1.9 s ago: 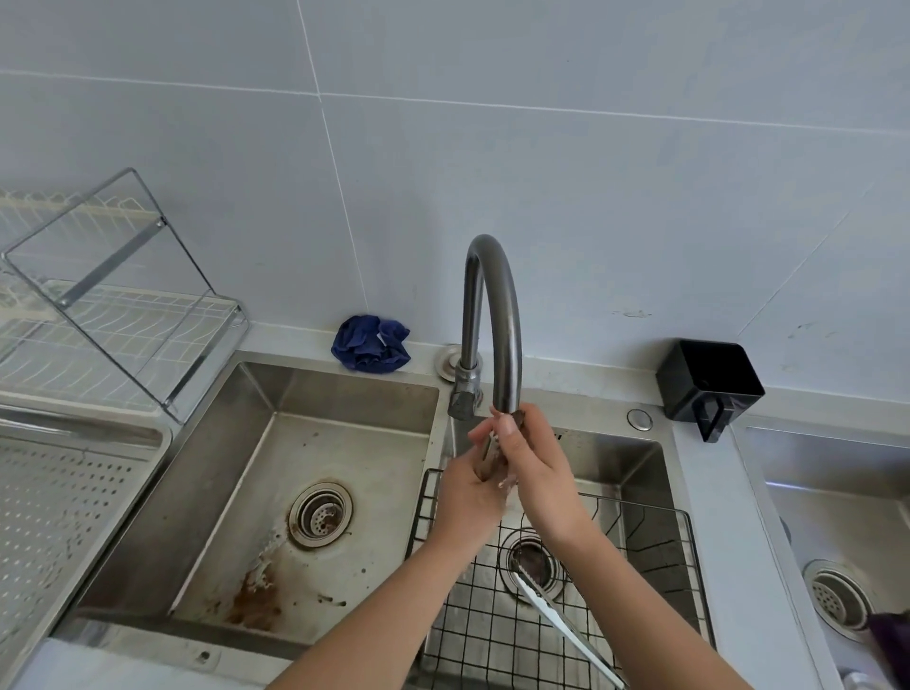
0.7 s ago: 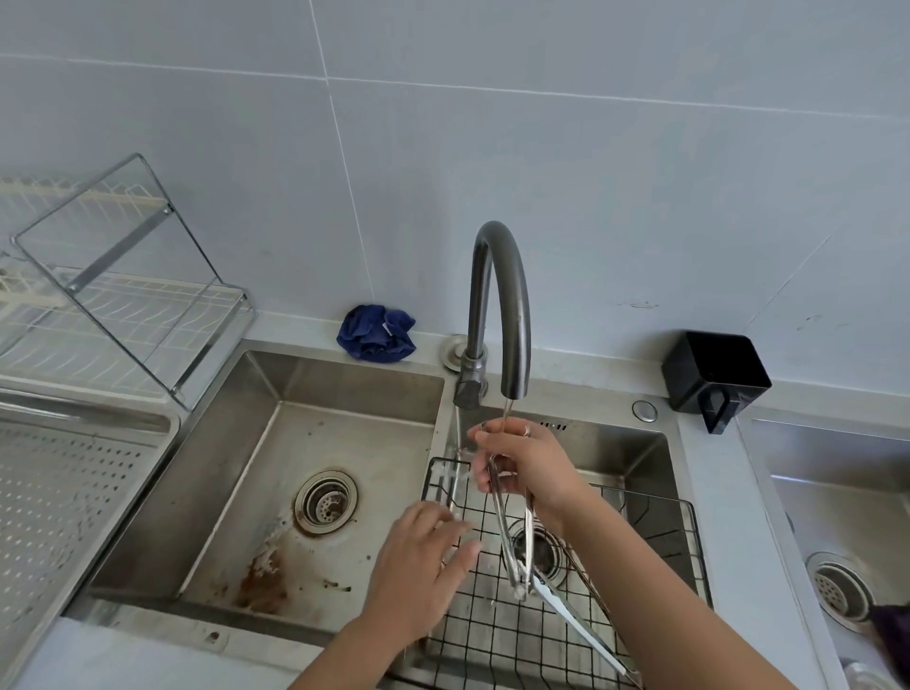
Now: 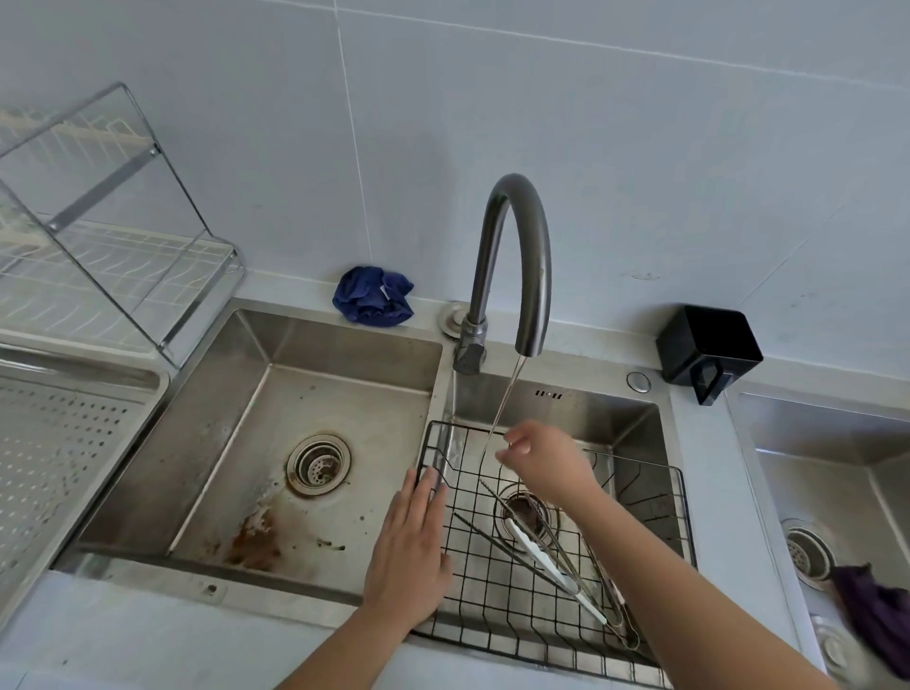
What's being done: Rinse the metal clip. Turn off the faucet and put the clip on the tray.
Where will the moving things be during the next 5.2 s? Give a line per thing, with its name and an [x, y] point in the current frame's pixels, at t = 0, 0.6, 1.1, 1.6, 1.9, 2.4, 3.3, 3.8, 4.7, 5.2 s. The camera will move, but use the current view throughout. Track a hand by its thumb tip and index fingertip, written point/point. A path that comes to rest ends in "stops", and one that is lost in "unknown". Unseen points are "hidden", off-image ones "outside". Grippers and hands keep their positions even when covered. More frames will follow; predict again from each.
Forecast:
thin steel tongs: [520, 548] [520, 548] [520, 548] [520, 548] [520, 548] [520, 548] [519, 530] [483, 514] [293, 482] [116, 516]
thin steel tongs: hidden [584, 558] [584, 558] [584, 558] [584, 558] [584, 558] [569, 539] [572, 525] [420, 489] [270, 483]
left hand: [445, 555]/[441, 480] [446, 537]/[426, 481] [446, 534]/[425, 479] [447, 539]/[427, 479] [461, 552]/[458, 502] [515, 557]/[517, 564] [511, 535]/[519, 539] [470, 517]/[482, 531] [275, 480]/[284, 508] [86, 529]/[106, 557]
right hand: [497, 449]/[502, 437] [465, 349]/[476, 375] [468, 342]/[479, 364] [489, 364]/[490, 383] [581, 487]/[580, 499] [605, 565]/[618, 570] [608, 578]/[603, 574] [603, 536]/[608, 549] [457, 505]/[462, 523] [311, 480]/[323, 494]

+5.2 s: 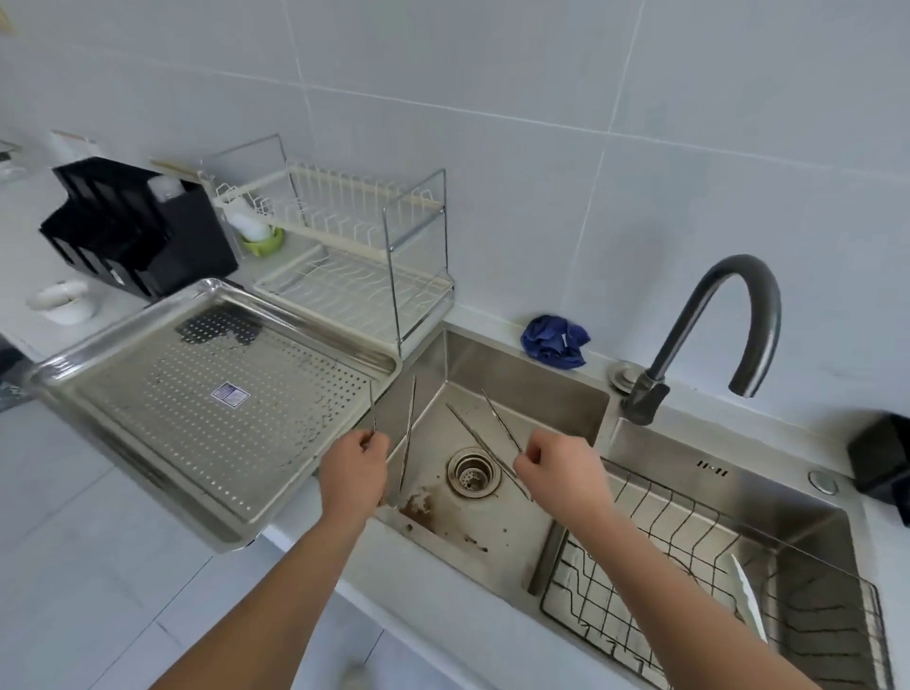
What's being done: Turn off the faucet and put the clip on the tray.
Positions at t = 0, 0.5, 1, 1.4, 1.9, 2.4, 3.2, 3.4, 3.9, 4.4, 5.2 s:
thin steel tongs: [392, 438] [217, 406] [190, 399] [205, 398] [200, 385] [196, 397] stops
thin steel tongs: [496, 448] [329, 394] [268, 385] [268, 387] [272, 390] stops
left hand: [377, 440]/[383, 464] [203, 404]/[214, 419] [179, 391]/[182, 408] [195, 392]/[191, 406] [201, 391]/[199, 379] [241, 374]/[241, 351] [412, 398]/[425, 351] [491, 436]/[505, 383] [652, 521]/[662, 457] [646, 553]/[646, 494] [628, 564]/[624, 511]
right hand: [525, 456]/[532, 470] [357, 402]/[361, 414] [291, 394]/[289, 400] [288, 395]/[288, 408] [287, 399]/[294, 406] [294, 384]/[310, 369] [455, 421]/[488, 402] [540, 464]/[571, 449] [723, 560]/[756, 542] [709, 611]/[757, 599] [730, 639]/[778, 603]

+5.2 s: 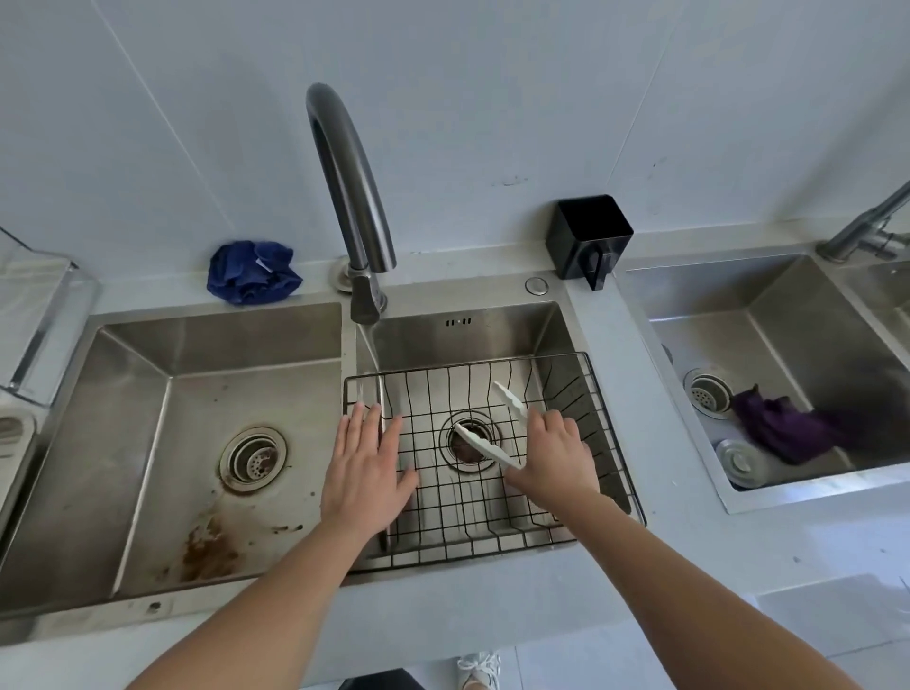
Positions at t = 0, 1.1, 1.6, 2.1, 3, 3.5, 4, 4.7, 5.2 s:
white-tipped tongs: [512, 441] [156, 499] outside outside outside stops
left hand: [411, 465]/[392, 417] outside outside outside outside outside outside outside outside
right hand: [508, 466]/[531, 412] [153, 548]/[169, 440] outside outside outside outside outside outside outside

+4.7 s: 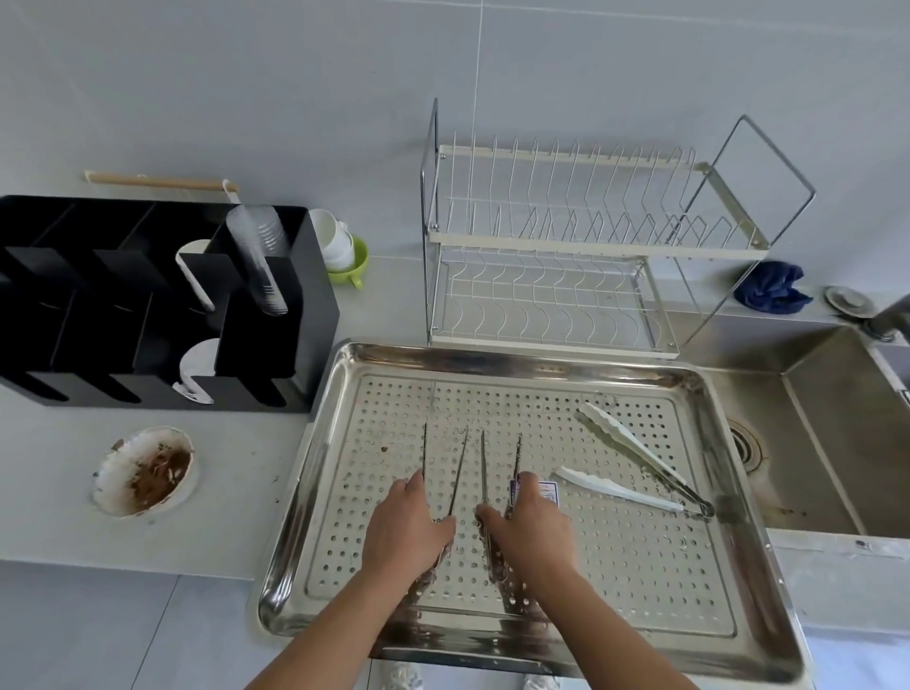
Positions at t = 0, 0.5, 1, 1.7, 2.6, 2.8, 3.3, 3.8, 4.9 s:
white-tipped tongs: [633, 472] [633, 472] [633, 472] [620, 465] [563, 510] [564, 508] [563, 506] [568, 504] [569, 510]
left hand: [455, 510]/[419, 462] [457, 509]/[421, 465] [456, 509]/[417, 466] [406, 501]/[399, 479] [411, 522]/[396, 485] [411, 522]/[396, 484] [413, 522]/[397, 484] [413, 524]/[396, 486] [415, 482]/[411, 440]
right hand: [483, 501]/[520, 484] [483, 498]/[518, 488] [483, 499]/[519, 489] [605, 504]/[632, 443] [530, 492]/[610, 465] [528, 490]/[611, 464] [528, 491]/[614, 461] [538, 499]/[601, 455] [564, 471]/[603, 435]

